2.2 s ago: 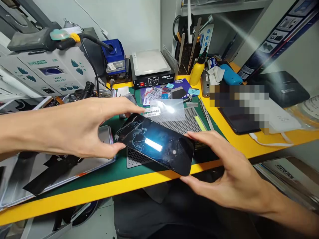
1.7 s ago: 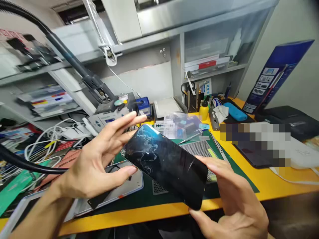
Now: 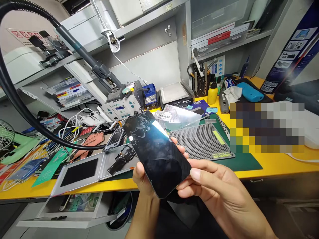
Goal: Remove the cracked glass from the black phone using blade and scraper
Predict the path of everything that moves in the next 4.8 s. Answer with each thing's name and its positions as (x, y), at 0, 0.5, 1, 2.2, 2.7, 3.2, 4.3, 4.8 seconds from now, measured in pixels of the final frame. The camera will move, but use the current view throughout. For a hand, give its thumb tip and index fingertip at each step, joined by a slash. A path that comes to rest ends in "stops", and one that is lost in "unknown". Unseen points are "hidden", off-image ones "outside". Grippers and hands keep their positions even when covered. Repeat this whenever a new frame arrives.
black phone with cracked glass: (156, 154) (157, 150) (159, 173) hidden (146, 167) (148, 169) hidden (150, 167)
double-edge razor blade: (162, 116) (160, 117) (187, 143) (191, 136) (194, 133) (196, 131) (201, 128) (204, 116)
clear plastic scraper sheet: (180, 118) (177, 123) (185, 151) (188, 147) (195, 149) (194, 137) (208, 137) (204, 138)
left hand: (138, 163)/(169, 141) (140, 162)/(170, 141) (137, 183)/(176, 167) unknown
right hand: (191, 170)/(181, 166) (189, 168)/(177, 161) (185, 154)/(183, 154) (182, 142)/(185, 162) (189, 141)/(191, 152) (191, 135)/(203, 143) (203, 123)/(207, 128) (200, 122)/(200, 121)

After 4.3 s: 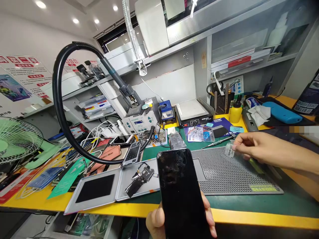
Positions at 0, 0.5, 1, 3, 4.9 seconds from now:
black phone with cracked glass: hidden (183, 197) (188, 194) (193, 106) (190, 108)
double-edge razor blade: (230, 151) (234, 138) hidden hidden (215, 168)
right hand: (232, 145)/(238, 152) (230, 144)/(228, 143) unknown

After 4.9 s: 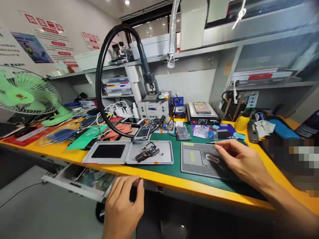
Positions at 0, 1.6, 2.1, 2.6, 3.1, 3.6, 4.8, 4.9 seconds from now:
small black wire spool: (134, 193) hidden hidden hidden (205, 133) (203, 141) hidden hidden
right hand: (215, 148)/(216, 147) (239, 174)/(242, 183) unknown

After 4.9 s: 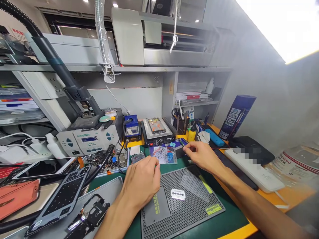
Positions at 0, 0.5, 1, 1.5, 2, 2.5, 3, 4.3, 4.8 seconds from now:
right hand: (185, 148)/(185, 153) (184, 149)/(184, 155) (183, 151)/(184, 157) (183, 152)/(183, 157) (182, 153)/(183, 158) (182, 153)/(183, 158) (182, 153)/(183, 158) (181, 153)/(183, 159) (182, 152)/(182, 155)

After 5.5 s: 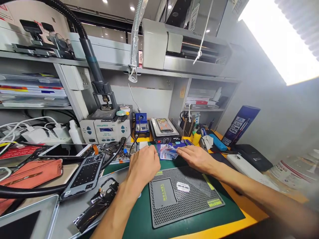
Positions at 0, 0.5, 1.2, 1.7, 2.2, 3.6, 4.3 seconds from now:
double-edge razor blade: (183, 187) (183, 187) (183, 187) (180, 186) (179, 190) (179, 150) (178, 149)
left hand: (154, 153)/(155, 156) (160, 154)/(156, 151) (155, 147)/(151, 145) (142, 138)/(138, 138) (147, 145)/(143, 144) (167, 144)/(164, 150) (173, 154)/(170, 161)
right hand: (184, 155)/(176, 153) (167, 155)/(171, 150) (172, 167)/(176, 163) (181, 191)/(183, 187) (187, 193)/(183, 189) (181, 148)/(180, 156) (183, 145)/(185, 152)

